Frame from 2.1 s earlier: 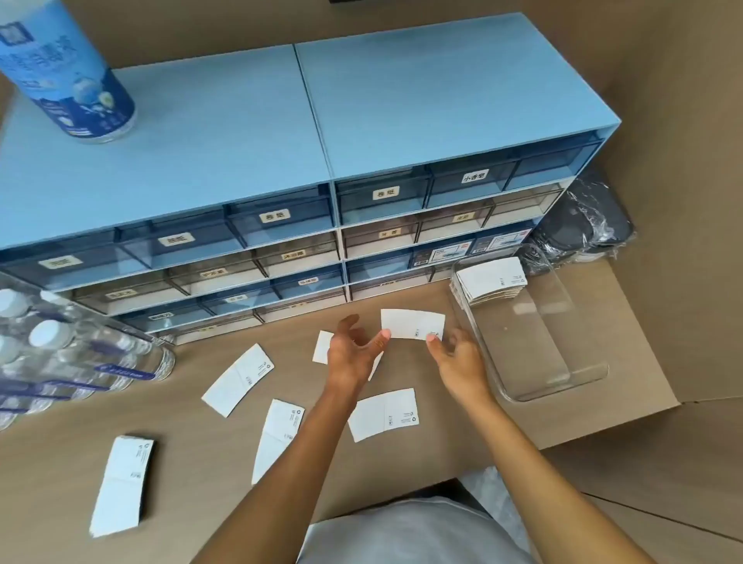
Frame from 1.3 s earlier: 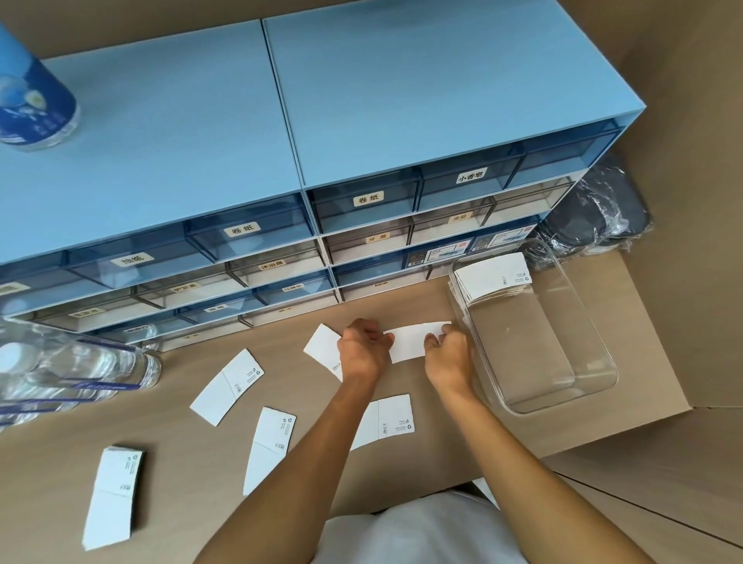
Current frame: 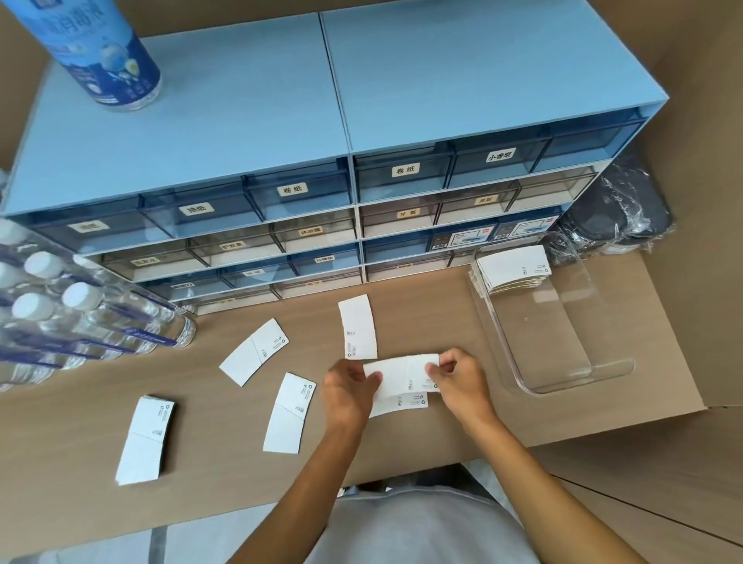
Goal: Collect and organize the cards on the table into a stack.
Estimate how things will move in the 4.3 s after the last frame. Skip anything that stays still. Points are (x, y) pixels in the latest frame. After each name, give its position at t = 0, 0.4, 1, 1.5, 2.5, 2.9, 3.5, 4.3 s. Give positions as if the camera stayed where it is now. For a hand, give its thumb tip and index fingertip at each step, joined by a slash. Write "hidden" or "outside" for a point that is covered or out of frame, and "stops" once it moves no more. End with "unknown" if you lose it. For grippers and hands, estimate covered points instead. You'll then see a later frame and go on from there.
white card: (403, 374) (398, 395) (392, 407) (373, 383) (356, 335) (358, 338) (303, 355) (263, 423)
white card: (399, 404) (396, 394) (391, 380) hidden hidden hidden hidden hidden
left hand: (379, 375)/(367, 375) (376, 395)/(361, 395) (366, 403)/(354, 395) (349, 367)/(348, 357) (356, 310)/(358, 297) (354, 315)/(354, 299) (282, 361)/(268, 366) (259, 452)/(263, 459)
right hand: (428, 367)/(434, 368) (424, 385)/(433, 393) (417, 403)/(427, 412) (392, 400)/(399, 395) (351, 361)/(357, 359) (350, 362)/(359, 361) (330, 345)/(329, 351) (280, 388)/(280, 389)

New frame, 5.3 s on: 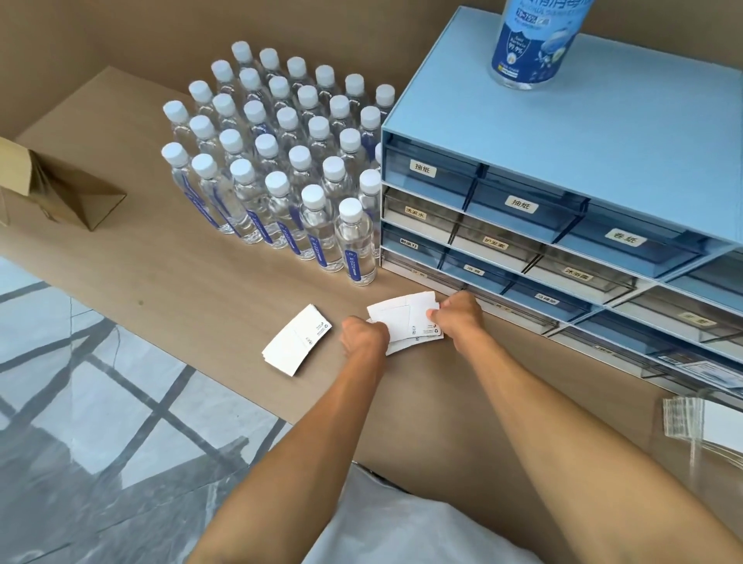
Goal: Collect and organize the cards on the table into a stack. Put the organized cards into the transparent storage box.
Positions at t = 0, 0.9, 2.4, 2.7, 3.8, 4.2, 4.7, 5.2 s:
white card: (404, 317) (474, 404) (494, 441) (495, 438) (494, 433) (437, 385) (313, 360) (286, 337)
left hand: (378, 326)/(370, 327) (448, 399)/(445, 390) (468, 413)/(485, 430) (468, 411)/(478, 407) (471, 404)/(491, 420) (420, 396)/(418, 385) (299, 369)/(289, 382) (272, 346)/(263, 363)
right hand: (427, 313)/(435, 313) (504, 413)/(511, 415) (533, 446)/(523, 431) (535, 445)/(522, 429) (535, 438)/(519, 434) (449, 402)/(469, 379) (323, 353)/(338, 339) (290, 324)/(312, 307)

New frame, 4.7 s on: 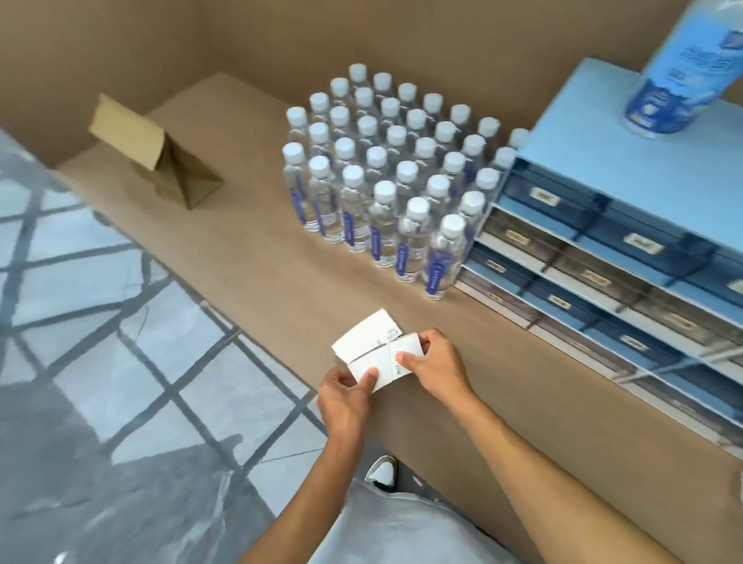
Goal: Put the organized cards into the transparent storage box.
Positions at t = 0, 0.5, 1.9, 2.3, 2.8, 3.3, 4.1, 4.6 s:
white card: (387, 362) (358, 335) (570, 453) (578, 462) stops
stack of white cards: (366, 335) (366, 335) (574, 454) (582, 464) stops
left hand: (373, 367)/(360, 378) (346, 341)/(334, 355) (547, 460)/(552, 431) (556, 467)/(558, 424) (567, 463)/(548, 408) (556, 426)/(560, 433) (555, 427)/(564, 434) (579, 458)/(569, 439)
right hand: (398, 357)/(411, 346) (365, 323)/(384, 312) (579, 483)/(602, 464) (582, 478)/(614, 460) (615, 479)/(604, 464) (622, 478)/(604, 471) (628, 478)/(610, 469) (630, 479)/(610, 473)

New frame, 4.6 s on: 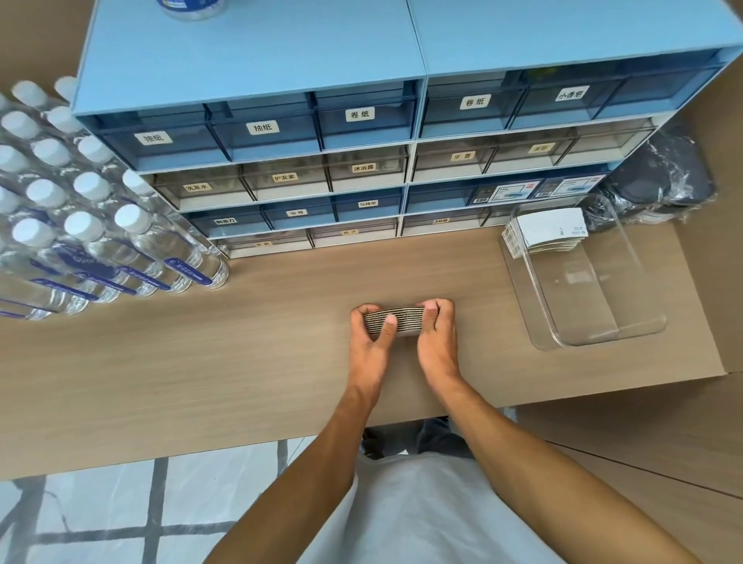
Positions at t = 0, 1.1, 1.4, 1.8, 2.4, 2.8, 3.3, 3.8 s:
white card: (396, 321) (471, 273) (574, 249) (601, 255) (565, 260) (556, 256) (560, 255) (562, 256)
stack of white cards: (396, 321) (471, 273) (574, 249) (601, 255) (565, 260) (556, 256) (560, 255) (562, 256)
left hand: (393, 319)/(383, 310) (458, 278)/(450, 274) (568, 258)/(536, 251) (606, 259)/(577, 260) (580, 265)/(564, 276) (570, 262)/(548, 271) (562, 265)/(557, 278) (561, 268)/(564, 278)
right hand: (432, 303)/(425, 307) (490, 293)/(491, 269) (609, 252)/(586, 243) (619, 254)/(612, 252) (574, 256)/(563, 274) (577, 253)/(559, 266) (585, 275)/(571, 266) (592, 277)/(576, 271)

